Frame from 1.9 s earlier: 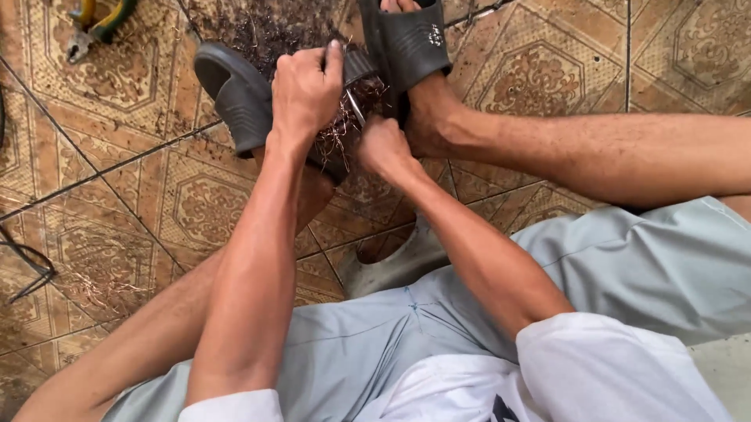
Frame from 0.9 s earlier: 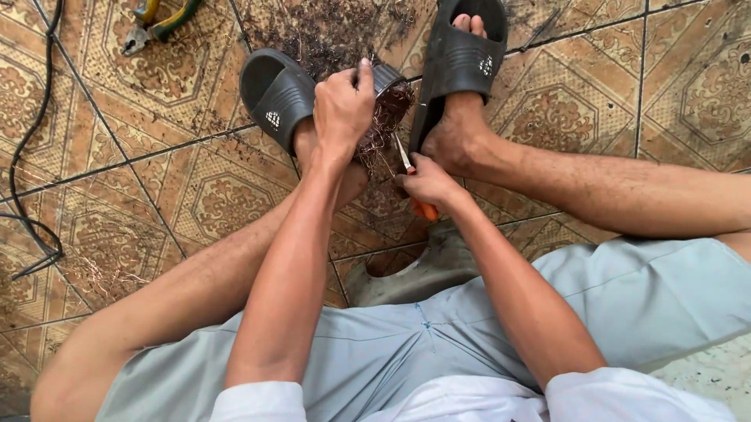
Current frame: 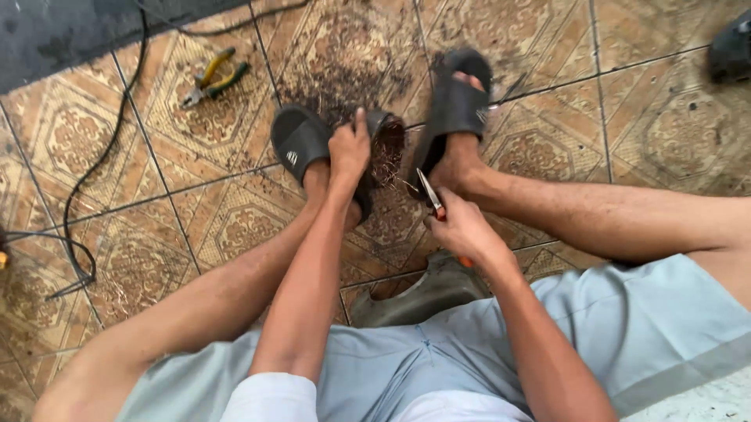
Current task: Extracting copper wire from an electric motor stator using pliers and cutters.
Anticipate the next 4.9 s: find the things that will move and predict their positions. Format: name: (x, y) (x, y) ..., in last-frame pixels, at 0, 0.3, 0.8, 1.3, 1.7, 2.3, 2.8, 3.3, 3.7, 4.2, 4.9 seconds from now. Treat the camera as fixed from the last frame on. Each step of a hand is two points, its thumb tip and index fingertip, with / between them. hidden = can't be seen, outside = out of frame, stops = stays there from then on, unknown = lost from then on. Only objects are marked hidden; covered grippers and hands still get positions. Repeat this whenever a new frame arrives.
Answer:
motor stator with copper windings: (383, 141) (380, 141) (392, 140) (400, 151) stops
orange-handled needle-nose pliers: (440, 213) (453, 207) (430, 222) (412, 222) (402, 217) (405, 216) (401, 209) (400, 208) (401, 209) (399, 207) (392, 210)
left hand: (360, 113)/(364, 136) (342, 131)/(310, 145) (369, 118)/(373, 108) (411, 126)/(389, 144) (396, 128)/(383, 148) (390, 126)/(380, 139) (393, 129)/(385, 147) (390, 127)/(376, 137) (391, 130)/(376, 141) stops
right hand: (428, 226)/(433, 211) (435, 218)/(442, 206) (418, 236)/(422, 229) (396, 228)/(405, 213) (401, 219)/(406, 205) (405, 218)/(406, 209) (399, 206)/(403, 201) (393, 206)/(399, 199) (393, 206)/(399, 199) (402, 220)/(402, 200) (391, 210)/(393, 206)

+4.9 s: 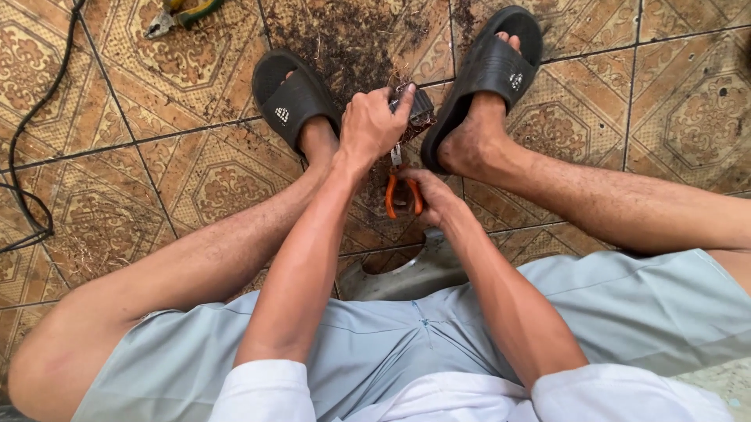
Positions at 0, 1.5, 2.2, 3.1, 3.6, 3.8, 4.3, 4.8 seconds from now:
orange-handled needle-nose pliers: (398, 175) (415, 168) (408, 177) (437, 202) (429, 187) (426, 196) (425, 183) (427, 184)
left hand: (413, 85)/(391, 99) (415, 90)/(399, 108) (424, 96)/(396, 112) (414, 89)/(398, 100) (416, 88)/(385, 85) (412, 89)/(382, 88) (428, 98)/(395, 105) (429, 103)/(401, 99)
right hand: (397, 175)/(398, 171) (424, 190)/(436, 172) (408, 199)/(414, 187) (423, 202)/(421, 204) (422, 198)/(430, 187) (420, 207)/(430, 196) (424, 197)/(425, 183) (440, 201)/(433, 183)

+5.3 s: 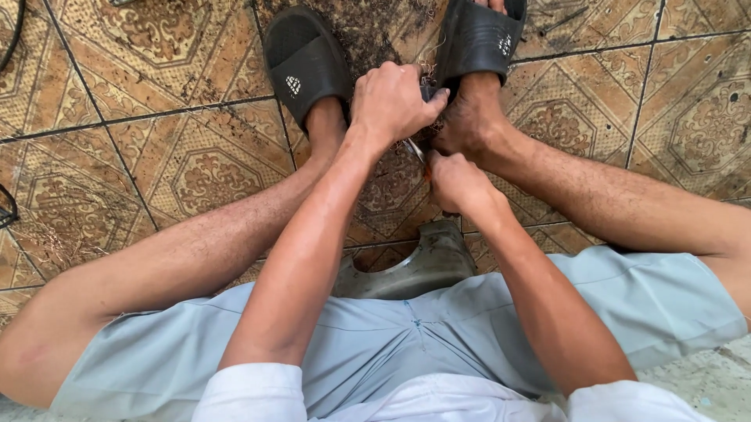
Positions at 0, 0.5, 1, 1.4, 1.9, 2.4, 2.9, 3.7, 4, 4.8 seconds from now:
orange-handled needle-nose pliers: (425, 165) (423, 176) (409, 181) (406, 176) (415, 178) (414, 169) (412, 165) (416, 168) (413, 165) hidden
right hand: (443, 162)/(446, 133) (434, 166)/(438, 146) (445, 114)/(453, 58) (405, 187)/(402, 168) (394, 188)/(412, 151) (420, 181)/(418, 154) (406, 183)/(411, 147) (418, 172)/(409, 159) (401, 166)/(395, 170) (407, 170)/(413, 152)

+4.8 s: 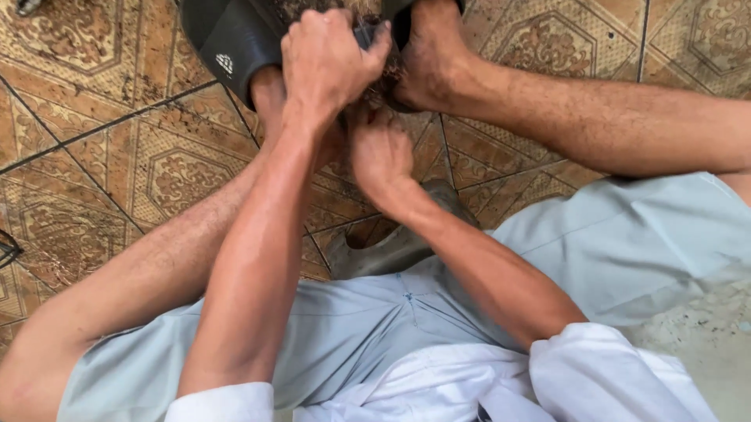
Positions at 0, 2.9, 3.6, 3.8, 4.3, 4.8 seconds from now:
motor stator with copper windings: (370, 45) (343, 37) (348, 45) (348, 53) (344, 48) (339, 47)
orange-handled needle-nose pliers: hidden (364, 118) (368, 151) (367, 153) (379, 149) (377, 125)
left hand: (378, 22)/(349, 33) (352, 18)/(324, 29) (359, 30)/(328, 47) (361, 30)/(326, 48) (355, 26)/(323, 53) (346, 28)/(319, 49)
right hand: (371, 125)/(373, 103) (374, 125)/(369, 144) (377, 180)/(375, 166) (379, 179)/(376, 165) (392, 175)/(384, 168) (386, 142)/(384, 130)

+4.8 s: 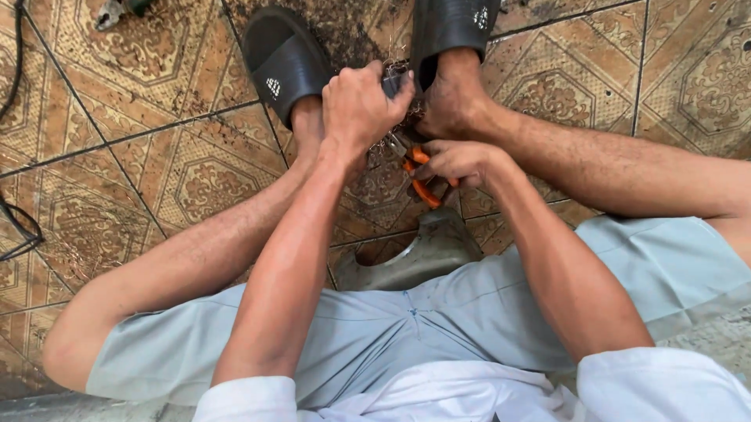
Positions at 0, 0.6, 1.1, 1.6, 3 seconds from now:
orange-handled needle-nose pliers: (413, 161) (434, 226) (428, 226) (424, 156) (409, 160)
right hand: (421, 178)/(419, 166) (441, 248)/(443, 233) (444, 255)/(443, 236) (441, 177)/(429, 171) (398, 170)/(399, 168)

